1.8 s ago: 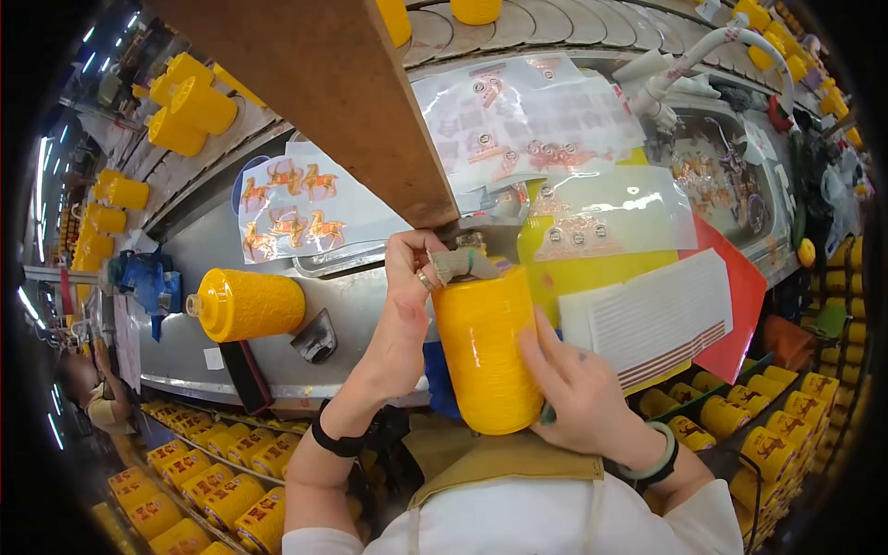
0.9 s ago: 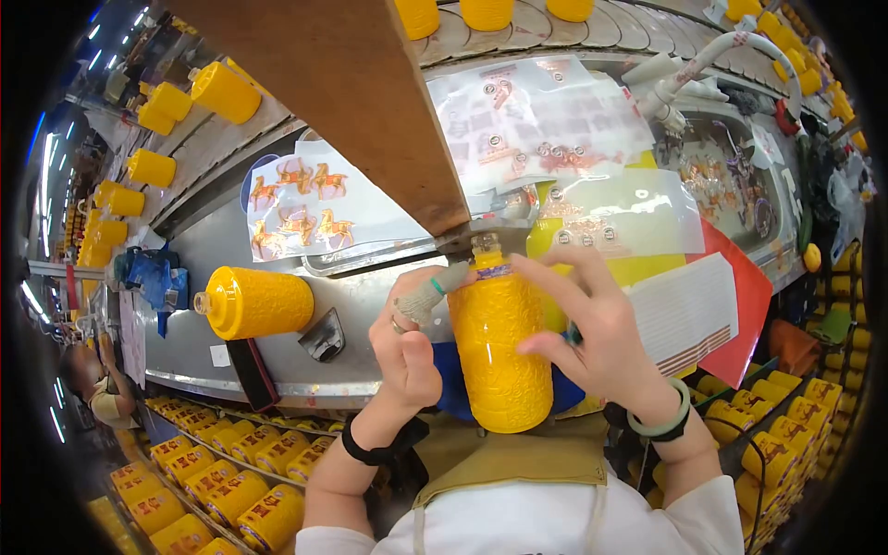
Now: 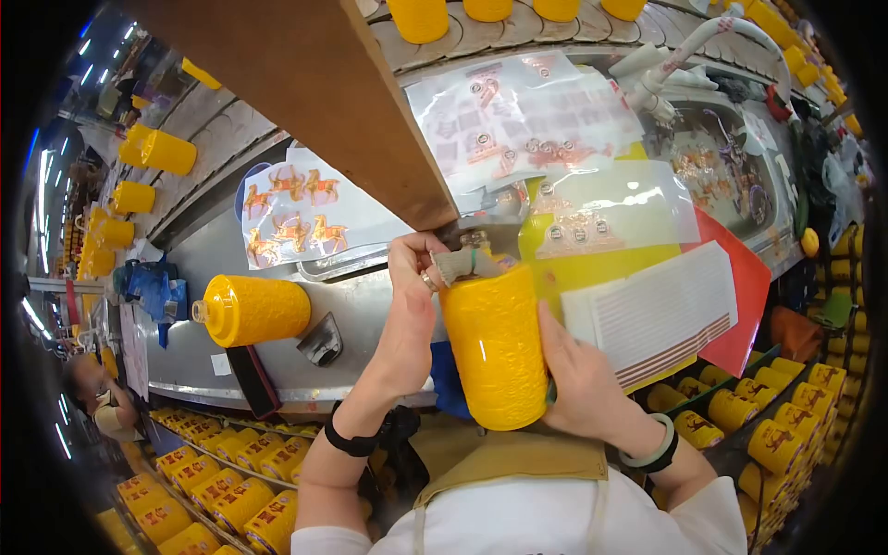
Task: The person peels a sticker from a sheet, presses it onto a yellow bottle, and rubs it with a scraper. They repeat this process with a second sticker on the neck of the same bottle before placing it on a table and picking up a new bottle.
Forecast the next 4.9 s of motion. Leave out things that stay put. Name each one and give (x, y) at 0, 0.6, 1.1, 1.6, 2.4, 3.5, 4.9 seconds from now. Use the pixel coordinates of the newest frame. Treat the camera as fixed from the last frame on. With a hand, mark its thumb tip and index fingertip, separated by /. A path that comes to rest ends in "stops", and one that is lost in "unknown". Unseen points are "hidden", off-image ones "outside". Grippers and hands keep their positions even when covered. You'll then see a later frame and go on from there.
small green scraper: (558, 376) (554, 398) (558, 322) (562, 318) (579, 399) (624, 322) (551, 401)
left hand: (427, 286)/(481, 266) (461, 337)/(459, 275) (484, 327)/(455, 279) (483, 334)/(457, 282) (467, 321)/(451, 275) (455, 316)/(481, 271) (416, 323)/(448, 279)
right hand: (525, 399)/(538, 308) (514, 410)/(543, 316) (502, 339)/(495, 266) (501, 330)/(509, 267) (538, 421)/(530, 340) (577, 310)/(607, 243) (515, 396)/(548, 316)

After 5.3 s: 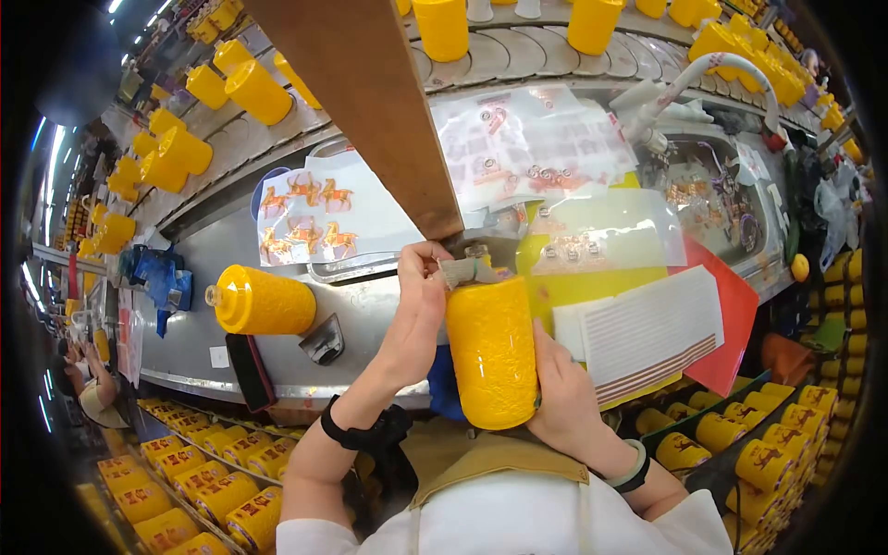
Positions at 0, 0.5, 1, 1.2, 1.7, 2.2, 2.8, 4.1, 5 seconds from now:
small green scraper: (539, 406) (539, 409) (538, 412) (539, 413) (539, 414) (539, 415) hidden (531, 427) (633, 398)
left hand: (424, 282)/(460, 269) (451, 279)/(467, 275) (459, 282)/(480, 270) (464, 277)/(475, 270) (470, 265)/(456, 259) (462, 264)/(456, 260) (394, 262)/(445, 261) (418, 261)/(454, 263) (479, 340)/(461, 281)
right hand: (512, 397)/(539, 325) (509, 394)/(538, 323) (503, 416)/(539, 336) (508, 419)/(536, 337) (507, 406)/(530, 329) (512, 412)/(527, 343) (512, 400)/(540, 329) (537, 409)/(542, 339) (590, 402)/(601, 359)

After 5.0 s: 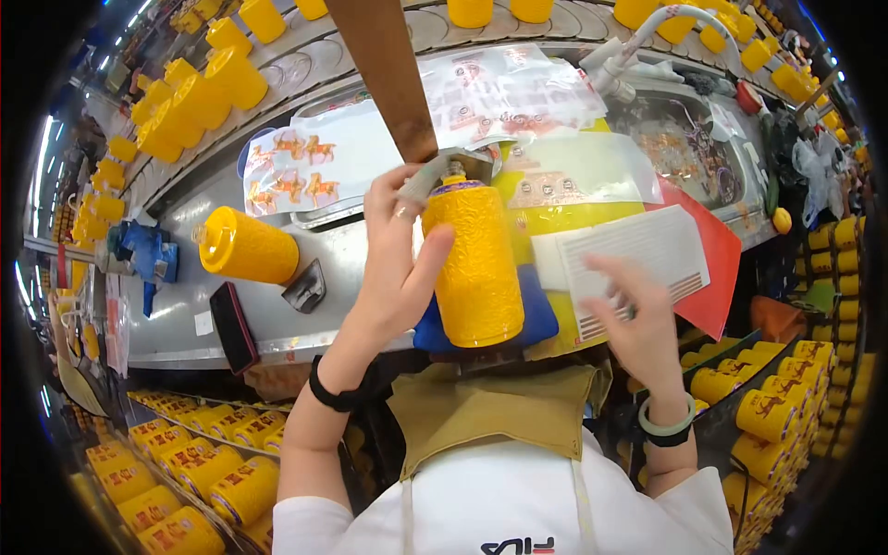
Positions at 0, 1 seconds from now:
left hand: (457, 232)/(438, 185) (482, 326)/(434, 265)
right hand: (578, 315)/(584, 267) (628, 297)/(636, 294)

